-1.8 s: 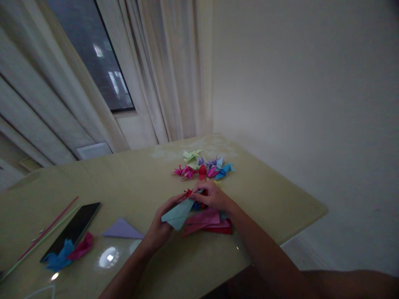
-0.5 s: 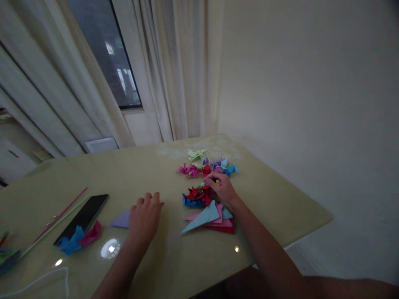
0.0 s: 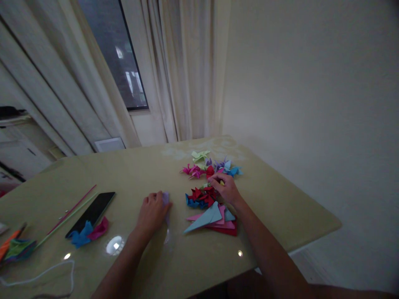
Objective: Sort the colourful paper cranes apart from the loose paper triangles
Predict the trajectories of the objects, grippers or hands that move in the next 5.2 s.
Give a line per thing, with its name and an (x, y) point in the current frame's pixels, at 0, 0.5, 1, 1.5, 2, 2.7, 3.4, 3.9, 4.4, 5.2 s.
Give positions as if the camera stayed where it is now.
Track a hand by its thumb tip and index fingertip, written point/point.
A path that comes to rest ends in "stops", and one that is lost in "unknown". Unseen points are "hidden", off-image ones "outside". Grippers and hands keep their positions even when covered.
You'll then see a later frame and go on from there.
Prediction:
lavender paper triangle: (165, 200) (168, 198) (193, 195) (214, 217) (220, 229) hidden hidden (207, 221) (201, 222) (201, 222)
stack of coloured paper triangles: (217, 221) (217, 221) (217, 221) (220, 221) (222, 231) (194, 199) (194, 206) (207, 222) (202, 223) (202, 223)
blue paper crane: (82, 236) (82, 236) (82, 236) (82, 236) (82, 236) (82, 236) (82, 236) (82, 236) (123, 216) (165, 196)
magenta paper crane: (99, 230) (99, 230) (99, 230) (99, 230) (99, 230) (99, 230) (99, 230) (99, 230) (135, 210) (171, 190)
left hand: (167, 201)/(165, 190) (167, 203)/(164, 195) (189, 199)/(187, 207) (211, 230)/(207, 209) (202, 231)/(212, 226) (201, 203)/(200, 195) (203, 209)/(202, 205) (203, 236)/(200, 215) unknown
right hand: (209, 179)/(209, 184) (208, 179)/(209, 184) (208, 179)/(209, 184) (209, 177)/(210, 183) (210, 177)/(211, 182) (208, 204)/(193, 177) (193, 218)/(185, 187) (231, 175)/(215, 171) (220, 174)/(212, 177) (210, 178)/(207, 182)

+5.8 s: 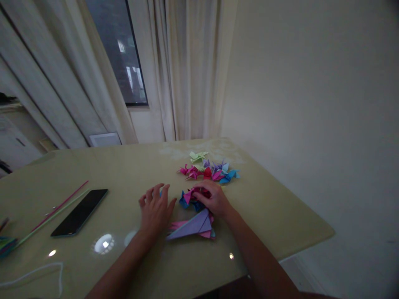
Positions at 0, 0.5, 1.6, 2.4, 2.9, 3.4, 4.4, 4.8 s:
stack of coloured paper triangles: (196, 227) (196, 227) (201, 229) (177, 200) (179, 200) (182, 200) (188, 217) (183, 214)
blue paper crane: (161, 193) (178, 199) (213, 176) (213, 176) (213, 176) hidden hidden hidden
left hand: (171, 198)/(170, 188) (180, 200)/(179, 186) (192, 241)/(189, 227) (191, 206)/(188, 194) unknown
right hand: (192, 193)/(191, 188) (188, 201)/(187, 191) (220, 172)/(217, 171) (219, 172)/(216, 173) (218, 173)/(215, 173) (211, 179)/(209, 168) (176, 225)/(172, 209) (177, 232)/(177, 196)

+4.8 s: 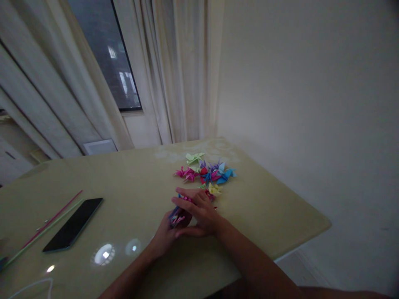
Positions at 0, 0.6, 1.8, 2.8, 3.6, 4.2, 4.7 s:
stack of coloured paper triangles: (179, 218) (180, 219) (183, 216) (180, 215) (186, 219) (177, 209) (176, 204)
pink paper triangle: hidden hidden hidden hidden (188, 206) (191, 189) (191, 189)
left hand: (188, 224)/(191, 218) (189, 216)/(186, 222) (187, 218)/(182, 210) (191, 217)/(191, 215) (196, 229)/(196, 223) (173, 212)/(173, 197) (170, 207)/(166, 188)
right hand: (174, 237)/(172, 200) (193, 205)/(180, 191) (185, 201)/(185, 204) (190, 201)/(185, 206) (192, 192)/(193, 201) (201, 179)/(202, 186) (198, 181)/(201, 191)

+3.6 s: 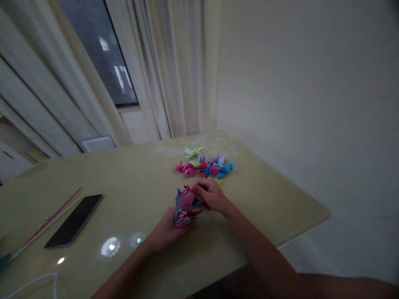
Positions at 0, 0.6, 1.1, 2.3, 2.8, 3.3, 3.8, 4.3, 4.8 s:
stack of coloured paper triangles: (185, 213) (177, 203) (175, 198) (174, 203) (163, 197) (171, 199) (168, 201) (175, 206) (185, 211)
pink paper triangle: (187, 200) (190, 183) (189, 183) hidden (159, 198) (168, 198) hidden hidden hidden
red paper triangle: hidden hidden hidden (186, 188) (194, 178) (181, 186) (181, 194) hidden hidden
left hand: (195, 222)/(196, 216) (173, 206)/(172, 192) (170, 202)/(165, 183) (186, 204)/(185, 205) (172, 195)/(166, 192) (176, 200)/(173, 200) (185, 201)/(179, 199) (190, 214)/(190, 205) (190, 216)/(194, 210)
right hand: (191, 187)/(192, 195) (200, 173)/(201, 180) (197, 175)/(200, 185) (194, 178)/(194, 180) (207, 170)/(208, 174) (190, 184)/(193, 188) (190, 193)/(186, 191) (169, 227)/(167, 191) (169, 224)/(167, 207)

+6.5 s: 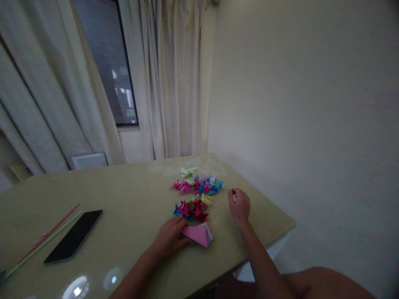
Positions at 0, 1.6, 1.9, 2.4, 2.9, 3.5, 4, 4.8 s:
stack of coloured paper triangles: (198, 234) (200, 232) (204, 233) (201, 232) (182, 199) (186, 171) (191, 161) (188, 169)
pink paper triangle: (198, 234) (199, 231) (203, 232) (192, 217) (179, 201) (185, 169) (188, 160) (185, 167)
red paper triangle: hidden hidden hidden hidden (192, 203) (198, 210) stops
left hand: (191, 240)/(188, 230) (192, 240)/(192, 229) (191, 242)/(191, 230) (185, 234)/(193, 230) (185, 204)/(185, 196) (189, 174)/(188, 179) (190, 163)/(186, 169) (186, 173)/(183, 175)
right hand: (230, 190)/(230, 194) (237, 193)/(243, 193) (237, 194)/(242, 194) (237, 192)/(240, 192) (239, 191)/(241, 192) (223, 176)/(224, 174) (222, 180)/(223, 180) (221, 180)/(221, 178)

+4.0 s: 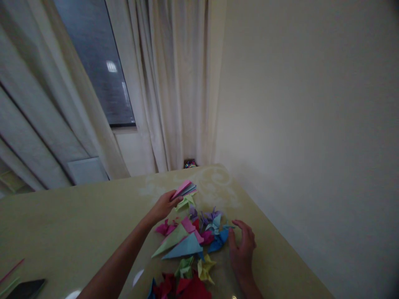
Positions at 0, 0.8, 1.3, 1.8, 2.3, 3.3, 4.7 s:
stack of coloured paper triangles: (185, 189) (178, 206) (178, 211) (168, 215) (164, 213) hidden hidden
pink paper triangle: (182, 188) (174, 203) (175, 207) hidden hidden hidden hidden
pile of colourful paper cranes: (198, 229) (198, 229) (198, 229) (198, 229) (198, 229) (190, 237) (159, 253)
left hand: (183, 195)/(179, 201) (174, 216)/(172, 214) (173, 219)/(171, 218) (168, 219)/(171, 224) (166, 219)/(170, 220) (170, 293)/(167, 256) outside/(156, 279)
right hand: (232, 226)/(233, 222) (229, 224)/(229, 217) (228, 222)/(229, 217) (230, 222)/(230, 216) (231, 221)/(230, 217) (215, 211)/(218, 203) (175, 247)/(169, 221)

